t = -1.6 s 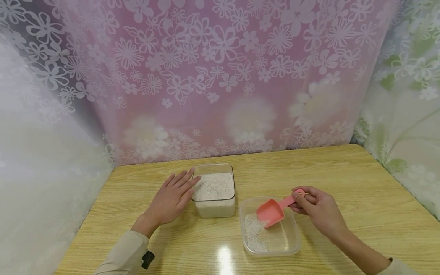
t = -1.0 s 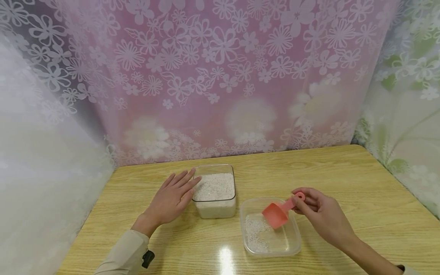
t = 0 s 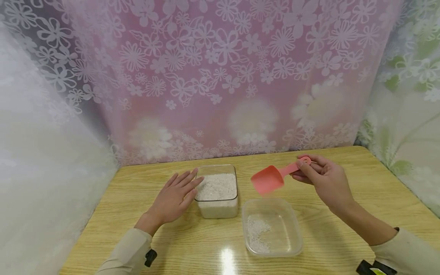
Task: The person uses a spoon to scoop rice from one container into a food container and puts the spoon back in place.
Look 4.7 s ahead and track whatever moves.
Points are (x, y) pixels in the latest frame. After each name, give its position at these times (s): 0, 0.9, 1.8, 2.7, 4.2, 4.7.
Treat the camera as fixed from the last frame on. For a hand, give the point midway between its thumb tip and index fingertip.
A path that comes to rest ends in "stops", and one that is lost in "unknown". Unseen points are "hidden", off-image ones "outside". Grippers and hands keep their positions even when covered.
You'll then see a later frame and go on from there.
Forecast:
pink plastic scoop: (274, 176) (240, 172) (227, 183) (228, 184) (253, 179) (275, 200)
right hand: (301, 161) (262, 155) (244, 167) (250, 169) (278, 169) (302, 187)

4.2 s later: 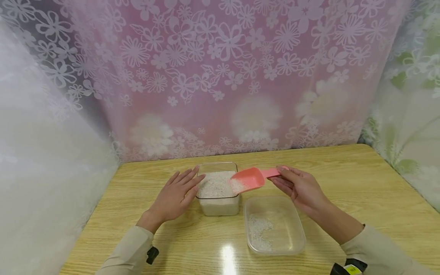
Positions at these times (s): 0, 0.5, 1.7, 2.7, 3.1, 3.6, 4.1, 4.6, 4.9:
pink plastic scoop: (255, 177) (278, 199) (295, 223) (302, 221) (302, 221) (295, 193) (269, 168) (240, 170) (232, 174)
right hand: (281, 168) (305, 186) (322, 204) (328, 201) (327, 200) (324, 177) (297, 156) (265, 154) (253, 158)

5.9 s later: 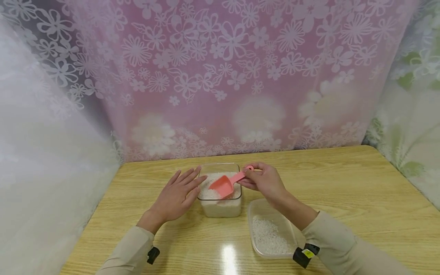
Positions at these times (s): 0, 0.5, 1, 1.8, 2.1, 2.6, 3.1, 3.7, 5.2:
pink plastic scoop: (226, 184) (229, 182) (235, 177) (259, 179) (271, 187) (287, 203) (284, 209) (287, 208) (291, 191)
right hand: (249, 170) (255, 170) (262, 167) (287, 170) (301, 178) (317, 193) (312, 197) (314, 194) (321, 175)

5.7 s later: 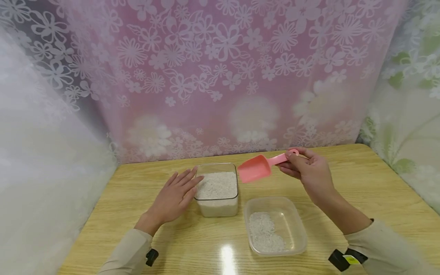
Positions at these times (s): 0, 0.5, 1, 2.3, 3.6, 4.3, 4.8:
pink plastic scoop: (261, 167) (232, 176) (226, 184) (226, 183) (276, 183) (305, 198) (303, 198)
right hand: (291, 153) (251, 160) (242, 170) (251, 172) (306, 175) (337, 189) (334, 187)

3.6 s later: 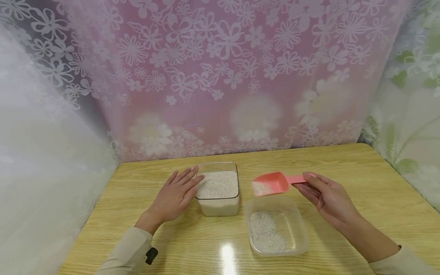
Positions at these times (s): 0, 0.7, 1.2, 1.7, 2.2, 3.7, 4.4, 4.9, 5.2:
pink plastic scoop: (278, 183) (307, 198) (305, 198) (309, 197) (311, 196) (267, 173) (233, 181) (225, 185) (221, 186)
right hand: (308, 175) (340, 190) (337, 187) (338, 185) (337, 182) (297, 158) (258, 165) (246, 171) (243, 174)

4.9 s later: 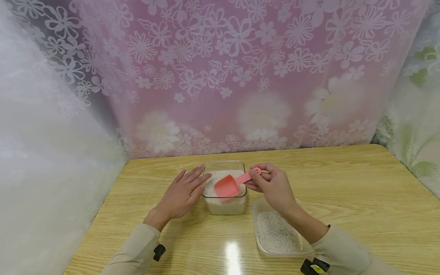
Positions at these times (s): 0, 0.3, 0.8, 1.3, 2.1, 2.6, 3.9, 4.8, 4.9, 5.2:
pink plastic scoop: (232, 184) (228, 186) (225, 185) (226, 185) (235, 180) (246, 178) hidden (333, 221) stops
right hand: (254, 171) (250, 174) (246, 175) (250, 175) (264, 172) (276, 170) unknown

